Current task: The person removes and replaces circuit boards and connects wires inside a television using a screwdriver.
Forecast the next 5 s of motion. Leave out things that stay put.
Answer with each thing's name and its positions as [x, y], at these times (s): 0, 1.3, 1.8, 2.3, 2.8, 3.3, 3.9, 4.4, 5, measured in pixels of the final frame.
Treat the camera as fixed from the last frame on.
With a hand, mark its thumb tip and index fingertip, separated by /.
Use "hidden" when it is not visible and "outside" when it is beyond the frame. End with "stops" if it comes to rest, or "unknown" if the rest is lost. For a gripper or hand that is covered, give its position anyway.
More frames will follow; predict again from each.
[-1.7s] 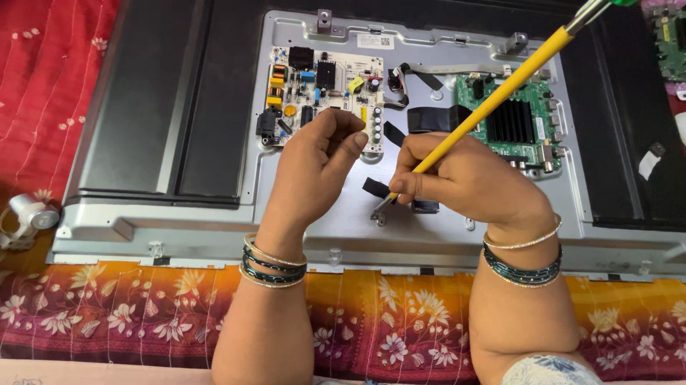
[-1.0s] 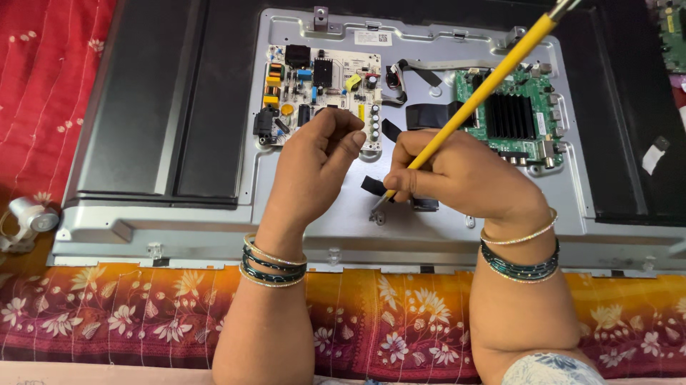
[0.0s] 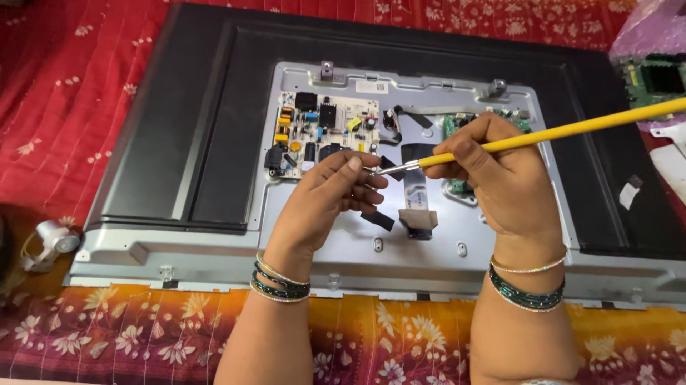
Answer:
long yellow screwdriver with green handle: [573, 129] [594, 126] [593, 128] [592, 138] [589, 165] [574, 199] [576, 138] [523, 123] [447, 89]
left hand: [355, 161]/[376, 163] [366, 174]/[371, 171] [366, 175]/[366, 170] [362, 171]/[360, 168] [362, 169]/[360, 165] [360, 169]/[358, 165] [378, 177]/[378, 161] [390, 180]/[391, 164] [385, 173]/[384, 162]
right hand: [461, 141]/[455, 150] [459, 140]/[451, 150] [462, 141]/[454, 150] [462, 147]/[454, 152] [439, 168]/[442, 162] [422, 189]/[437, 175] [422, 151]/[443, 158] [397, 155]/[425, 163] [387, 157]/[393, 137]

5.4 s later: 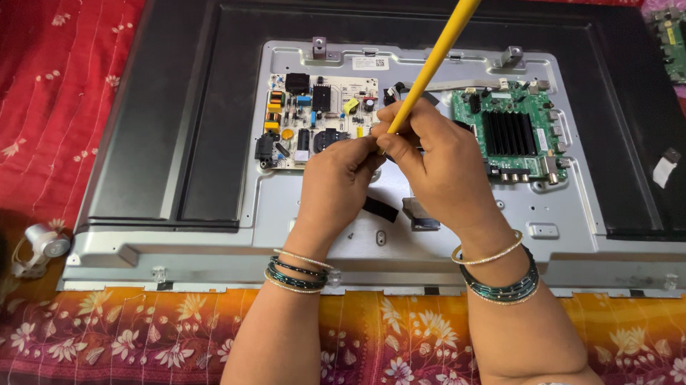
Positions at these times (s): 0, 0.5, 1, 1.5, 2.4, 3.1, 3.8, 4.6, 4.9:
long yellow screwdriver with green handle: [437, 56] [448, 54] [448, 65] [401, 73] [439, 72] [422, 74] [424, 68] [429, 64] [434, 66]
right hand: [380, 135]/[385, 116] [371, 131]/[399, 120] [374, 132]/[396, 119] [381, 129]/[380, 113] [378, 124]/[397, 104] [372, 139]/[381, 122] [366, 133]/[387, 117] [379, 131]/[383, 110] [369, 133]/[383, 115]

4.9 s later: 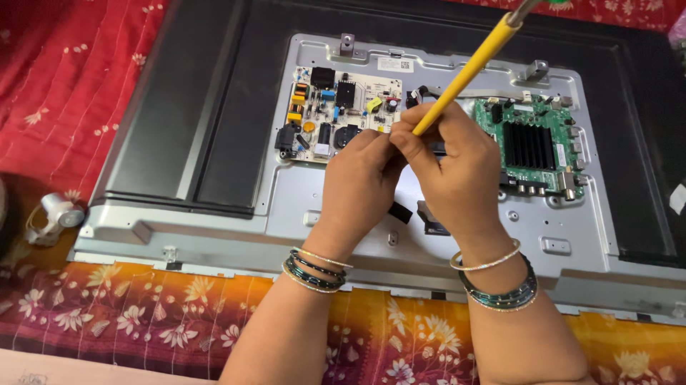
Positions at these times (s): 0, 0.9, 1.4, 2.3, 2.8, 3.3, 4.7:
long yellow screwdriver with green handle: [466, 73] [448, 87] [412, 100] [608, 61] [606, 75] [601, 73] [594, 94]
small silver screw: [366, 233] [366, 233] [366, 233] [382, 158] [391, 145] [386, 152] [395, 158]
left hand: [404, 156]/[396, 152] [362, 133]/[358, 131] [363, 134]/[358, 132] [358, 127]/[383, 141] [377, 148]/[383, 141] [382, 153]/[385, 144] [389, 159]/[394, 147]
right hand: [395, 133]/[411, 117] [393, 180]/[400, 159] [374, 187]/[378, 166] [498, 97]/[517, 84] [518, 92]/[535, 87] [510, 94]/[527, 89] [500, 112]/[521, 104]

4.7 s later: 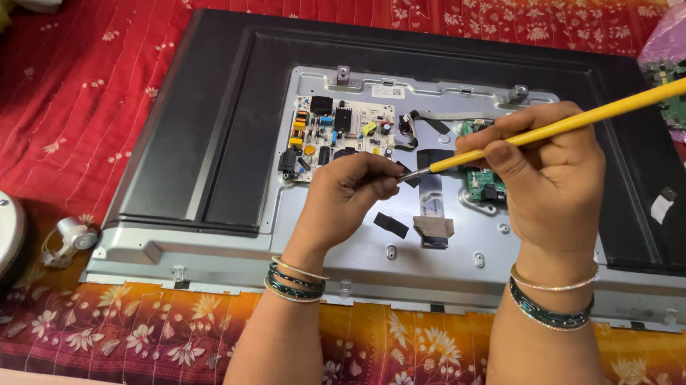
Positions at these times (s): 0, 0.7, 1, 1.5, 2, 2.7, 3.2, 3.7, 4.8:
long yellow screwdriver with green handle: [573, 123] [586, 136] [583, 138] [577, 151] [591, 127] [622, 92] [607, 100] [632, 95] outside
small silver screw: [397, 181] [386, 173] [384, 172] [383, 170] [406, 161] [483, 142] [491, 149] [515, 148] [389, 88]
left hand: [391, 182]/[395, 171] [379, 173]/[380, 162] [379, 172]/[379, 162] [378, 171]/[379, 162] [396, 180]/[385, 142] [390, 224]/[385, 191] [381, 239]/[379, 208] [420, 233]/[419, 208] [393, 204]/[376, 159]
right hand: [492, 139]/[510, 131] [526, 140]/[543, 130] [521, 140]/[537, 131] [497, 153]/[523, 136] [489, 138]/[511, 133] [522, 113]/[530, 106] [522, 117]/[530, 113] [540, 113]/[549, 107] [425, 32]/[443, 24]

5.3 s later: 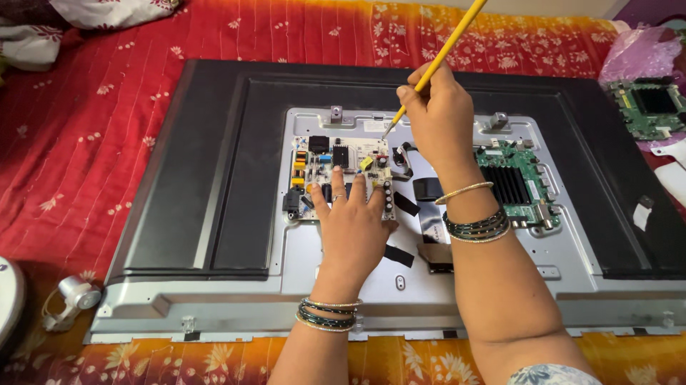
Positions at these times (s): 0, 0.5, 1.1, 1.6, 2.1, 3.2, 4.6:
long yellow screwdriver with green handle: [438, 59] [432, 59] [419, 59] [420, 59] [419, 59] [390, 54] [411, 59]
left hand: [394, 226]/[377, 189] [394, 226]/[377, 191] [394, 226]/[377, 191] [394, 227]/[377, 191] [394, 228]/[378, 190] [427, 230]/[410, 166] [426, 220]/[418, 191]
right hand: [401, 88]/[416, 81] [394, 93]/[409, 86] [383, 89]/[401, 84] [389, 89]/[404, 83] [387, 99]/[400, 88] [372, 107]/[381, 98] [384, 106]/[387, 84]

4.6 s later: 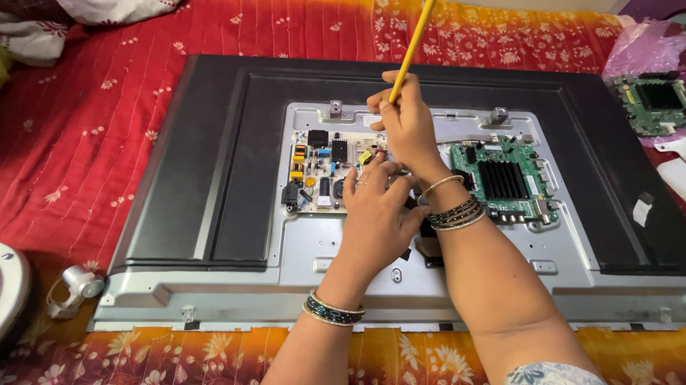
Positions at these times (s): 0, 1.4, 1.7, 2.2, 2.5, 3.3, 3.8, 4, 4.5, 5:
long yellow screwdriver with green handle: [411, 51] [401, 57] [390, 58] [402, 58] [404, 63] [408, 61] [388, 60] [384, 64] [412, 64] [424, 67]
left hand: [424, 212]/[416, 183] [425, 217]/[418, 188] [425, 217]/[417, 189] [425, 216]/[418, 187] [424, 216]/[416, 191] [424, 217]/[417, 191] [424, 218]/[415, 192] [422, 218]/[415, 192] [423, 225]/[414, 194] [423, 226]/[415, 191]
right hand: [384, 99]/[387, 76] [381, 95]/[387, 73] [374, 99]/[373, 83] [382, 94]/[387, 77] [374, 102]/[383, 90] [381, 99]/[388, 87] [376, 100]/[380, 88] [367, 109]/[379, 97] [384, 96]/[384, 83] [387, 100]/[392, 83]

